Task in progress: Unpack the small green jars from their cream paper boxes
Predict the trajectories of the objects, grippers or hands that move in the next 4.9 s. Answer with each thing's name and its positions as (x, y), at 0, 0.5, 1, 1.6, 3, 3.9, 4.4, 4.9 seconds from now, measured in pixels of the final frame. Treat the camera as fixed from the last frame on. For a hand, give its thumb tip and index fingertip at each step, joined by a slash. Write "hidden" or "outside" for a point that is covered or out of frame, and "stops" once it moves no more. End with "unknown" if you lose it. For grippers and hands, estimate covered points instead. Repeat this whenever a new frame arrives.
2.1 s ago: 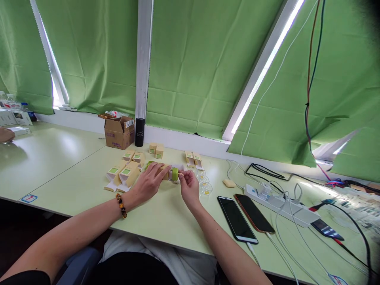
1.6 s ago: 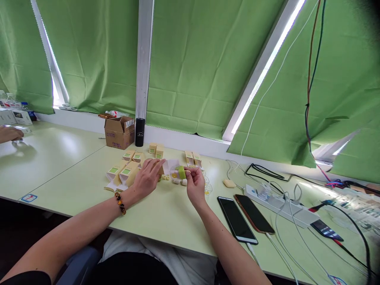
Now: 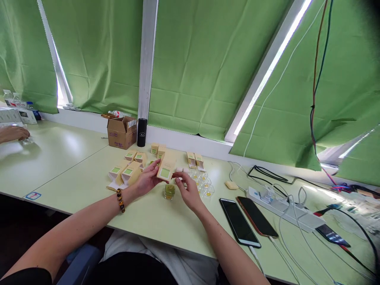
cream paper box: (167, 168) (176, 169) (177, 168) (182, 166) (180, 170) (181, 168) (185, 183) (184, 179)
left hand: (160, 166)/(164, 160) (166, 171)/(170, 164) (171, 179)/(172, 164) (177, 175)/(176, 161) (174, 177)/(175, 167) (174, 171)/(171, 172) (168, 180)/(171, 180) (169, 179)/(170, 180)
right hand: (176, 178)/(172, 176) (178, 177)/(175, 172) (180, 174)/(177, 171) (184, 171)/(181, 168) (184, 171)/(181, 174) (183, 173)/(182, 171) (189, 168)/(185, 166) (187, 168)/(182, 168)

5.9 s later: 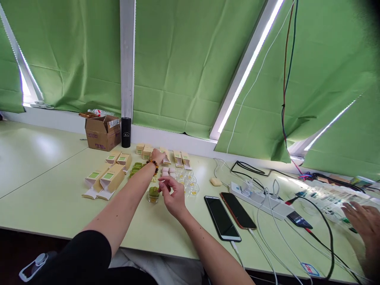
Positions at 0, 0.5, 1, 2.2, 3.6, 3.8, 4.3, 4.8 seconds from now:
small green jar: (154, 192) (154, 192) (154, 192) (156, 178) (160, 173) (160, 175) (154, 179) (155, 186)
clear plastic jar cover: (153, 199) (153, 199) (153, 199) (157, 184) (159, 180) (156, 181) (152, 183) (151, 187)
right hand: (160, 182)/(157, 181) (160, 183)/(157, 181) (165, 179)/(162, 178) (163, 176)/(160, 179) (165, 184)/(160, 176) (164, 186)/(153, 179) (166, 180)/(165, 172) (158, 184)/(155, 186)

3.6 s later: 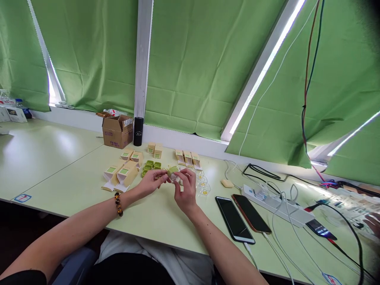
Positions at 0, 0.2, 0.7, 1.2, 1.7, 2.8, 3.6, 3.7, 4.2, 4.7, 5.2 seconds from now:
small green jar: (173, 170) (173, 173) (167, 176) (167, 183) (175, 175) (189, 172) (170, 183) (170, 178) (160, 165) stops
clear plastic jar cover: (172, 177) (169, 178) (165, 180) (163, 184) (164, 181) (168, 191) (168, 196) (168, 196) (168, 193) (204, 194) (205, 201)
small white jar insert: hidden hidden hidden hidden (172, 180) (183, 171) (167, 187) (167, 181) (160, 169) stops
left hand: (170, 177)/(171, 178) (170, 176)/(170, 183) (170, 189)/(168, 175) (166, 193)/(169, 181) (164, 189)/(168, 177) (167, 199)/(172, 185) (167, 187)/(176, 179) (168, 184)/(173, 174) (164, 171)/(163, 161) stops
right hand: (178, 181)/(174, 173) (176, 183)/(167, 176) (180, 178)/(179, 170) (171, 181)/(168, 182) (181, 173)/(180, 173) (191, 170)/(191, 172) (175, 175)/(172, 177) (174, 175)/(171, 177) (175, 197)/(172, 200) (209, 195)/(205, 199) (213, 202)/(209, 201)

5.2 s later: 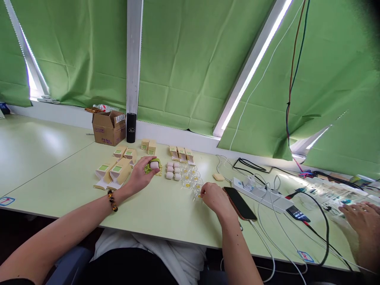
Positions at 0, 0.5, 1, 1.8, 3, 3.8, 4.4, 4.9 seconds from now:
small green jar: (155, 162) (159, 163) (158, 167) (164, 167) (164, 171) (163, 169) (163, 170) (172, 164)
small white jar insert: (154, 165) (155, 164) (157, 166) (159, 169) (162, 172) (160, 170) (158, 167) (148, 156)
left hand: (158, 168)/(157, 159) (160, 166)/(159, 160) (155, 160)/(164, 170) (160, 173)/(162, 164) (161, 176)/(166, 170) (158, 173)/(163, 166) (157, 170)/(161, 165) (146, 154)/(148, 152)
right hand: (206, 195)/(202, 195) (185, 177)/(183, 169) (159, 173)/(161, 161) (166, 169)/(168, 165) (164, 171)/(159, 166) (163, 171)/(159, 163) (160, 174)/(160, 165) (172, 167)/(174, 160)

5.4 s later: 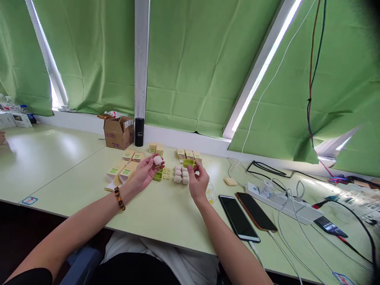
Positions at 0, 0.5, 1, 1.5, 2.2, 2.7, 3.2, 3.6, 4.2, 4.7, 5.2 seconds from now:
small green jar: (189, 163) (201, 160) (200, 160) (198, 160) (174, 172) (166, 183) (168, 178) (169, 179) (174, 174) stops
small white jar insert: (158, 160) (185, 182) (187, 186) (186, 188) hidden hidden hidden hidden hidden hidden hidden
left hand: (155, 158)/(158, 155) (186, 187)/(185, 183) (189, 189)/(185, 186) (186, 182)/(185, 181) (170, 177)/(173, 172) (168, 171)/(168, 172) (163, 167)/(164, 168) (163, 168)/(165, 168) (170, 178)/(172, 172) (168, 171)/(169, 171) (168, 174)/(170, 171)
right hand: (189, 165)/(191, 160) (202, 161)/(203, 157) (201, 161)/(202, 157) (198, 162)/(199, 157) (174, 178)/(175, 166) (172, 181)/(172, 172) (171, 184)/(168, 175) (173, 184)/(169, 177) (177, 171)/(179, 168) (171, 179)/(173, 167) (169, 178)/(173, 168)

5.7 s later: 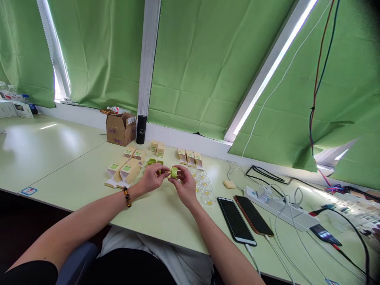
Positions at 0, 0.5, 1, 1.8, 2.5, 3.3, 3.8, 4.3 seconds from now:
small green jar: (174, 172) (173, 174) (174, 172) (171, 172) (172, 176) (173, 173) (173, 173) (168, 167)
left hand: (168, 172)/(169, 172) (167, 174)/(169, 175) (170, 174)/(170, 172) (171, 176)/(173, 166) (168, 177)/(177, 171) (170, 176)/(175, 168) (170, 176)/(175, 167) (167, 169)/(168, 161)
right hand: (169, 178)/(174, 168) (168, 179)/(173, 169) (170, 177)/(173, 165) (177, 178)/(176, 170) (178, 175)/(173, 175) stops

